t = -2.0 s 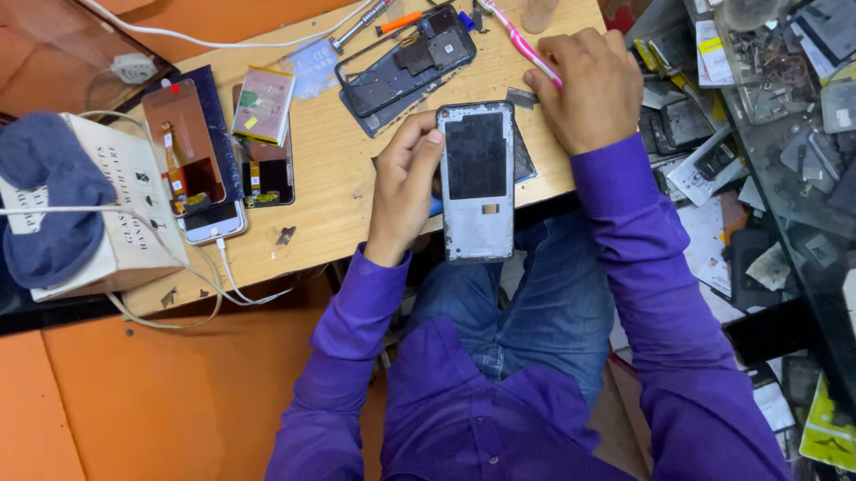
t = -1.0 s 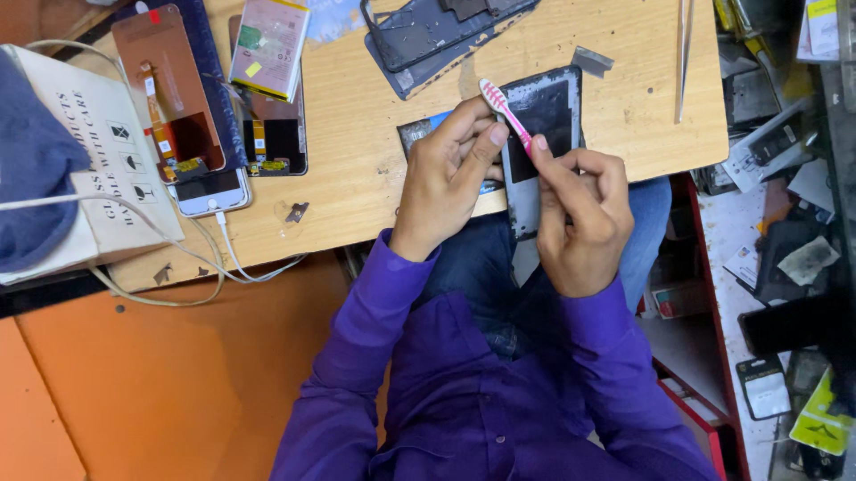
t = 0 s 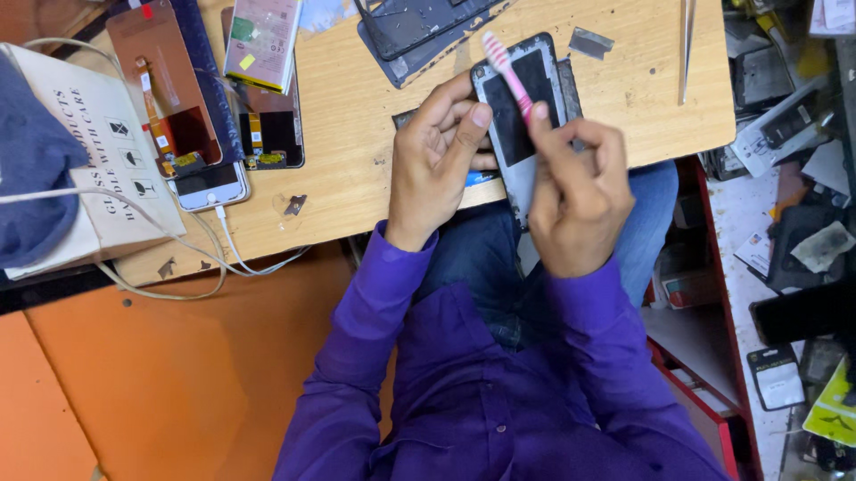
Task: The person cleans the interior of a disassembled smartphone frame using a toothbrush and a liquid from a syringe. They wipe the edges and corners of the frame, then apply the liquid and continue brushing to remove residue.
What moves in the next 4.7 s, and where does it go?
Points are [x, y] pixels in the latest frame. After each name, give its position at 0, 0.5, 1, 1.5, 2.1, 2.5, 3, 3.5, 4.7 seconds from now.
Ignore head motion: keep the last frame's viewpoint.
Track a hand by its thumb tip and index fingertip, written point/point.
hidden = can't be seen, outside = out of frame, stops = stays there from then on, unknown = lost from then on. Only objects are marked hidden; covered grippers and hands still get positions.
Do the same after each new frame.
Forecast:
smartphone frame with grey plate and black pad: [522, 128] [527, 117] [520, 112] [522, 119] [528, 116] [526, 113] [518, 109] [523, 101] [527, 109]
pink and white toothbrush: [524, 102] [529, 96] [515, 96] [611, 74] [638, 100] [576, 79] [507, 96] [508, 93] [509, 108]
right hand: [542, 153]/[532, 115] [560, 143]/[553, 105] [552, 131]/[545, 93] [617, 113]/[620, 77] [632, 139]/[647, 117] [589, 123]/[598, 89] [530, 142]/[528, 113] [522, 146]/[521, 114] [520, 140]/[519, 115]

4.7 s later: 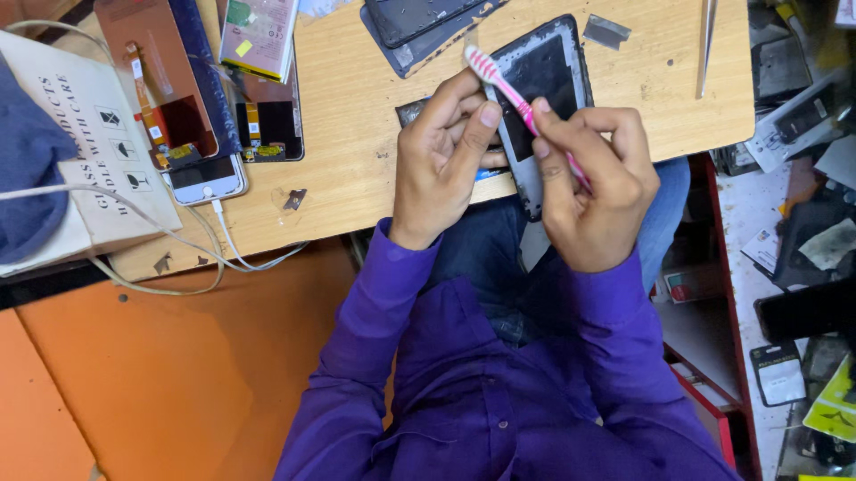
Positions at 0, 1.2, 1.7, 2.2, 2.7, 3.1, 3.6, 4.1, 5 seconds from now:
smartphone frame with grey plate and black pad: [542, 112] [541, 110] [578, 163] [576, 119] [502, 158] [471, 151] [513, 179] [524, 245] [512, 258]
pink and white toothbrush: [527, 115] [603, 42] outside [588, 14] [590, 70] [569, 52] stops
left hand: [485, 114]/[487, 72] [470, 120]/[502, 90] [478, 95]/[502, 62] [486, 113]/[482, 55] [399, 153]/[400, 103] [371, 171]/[365, 113] [426, 206]/[414, 116] [508, 224]/[469, 131] [495, 206]/[497, 182]
right hand: [534, 145]/[534, 119] [555, 97]/[579, 39] [644, 58]/outside [535, 125]/[595, 49] [636, 100]/[632, 91] [665, 214]/[701, 171] [487, 256]/[560, 178] [620, 260]/[507, 215] [594, 286]/[498, 207]

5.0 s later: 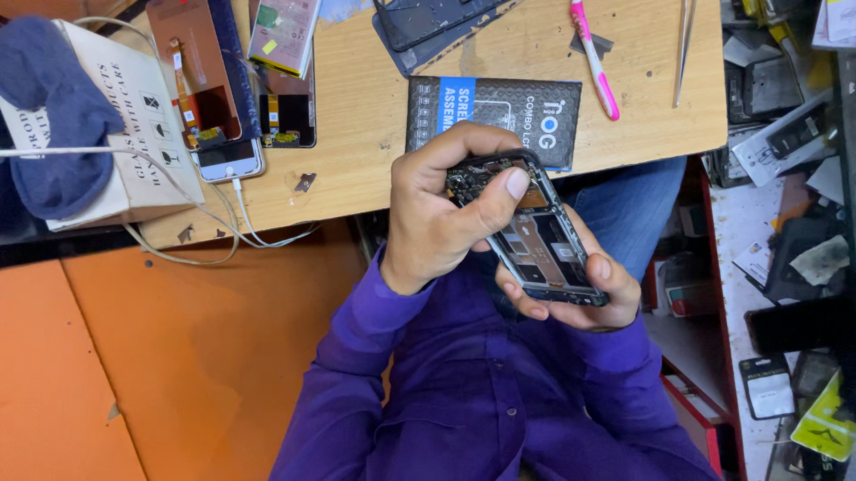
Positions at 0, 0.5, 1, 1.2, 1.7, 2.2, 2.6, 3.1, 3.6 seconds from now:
smartphone frame with grey plate and black pad: [532, 230] [519, 233] [560, 136] [512, 108] [503, 95] [536, 116] stops
left hand: [519, 178]/[521, 160] [495, 176]/[502, 169] [436, 154]/[406, 110] [459, 160]/[397, 86] [467, 150]/[424, 89] [590, 321]/[608, 257] [500, 292]/[507, 229] [597, 363]/[619, 357] outside
right hand: [607, 260]/[519, 195] [594, 260]/[515, 201] [570, 204]/[569, 137] [538, 162]/[523, 96] [537, 141]/[505, 88] [792, 340]/[762, 237] [612, 266]/[624, 251] [662, 301]/[674, 294] [770, 473]/[774, 468]

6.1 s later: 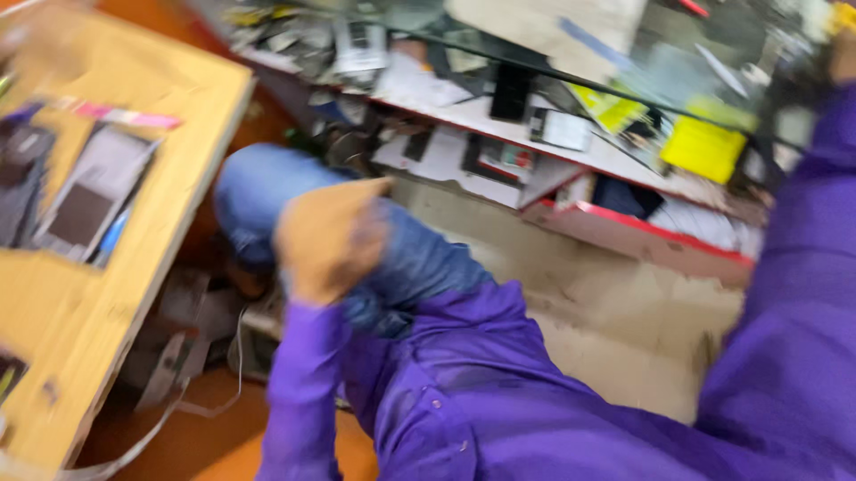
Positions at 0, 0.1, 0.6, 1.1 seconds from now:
yellow and white glue tube: [843, 20] [770, 40] [329, 164] [60, 315]
left hand: [372, 231]/[366, 200] [398, 231]/[399, 201] [312, 256]/[271, 222] [42, 377]/[39, 370]
right hand: outside [645, 0]/outside [363, 199]/[354, 140] [65, 320]/[64, 286]

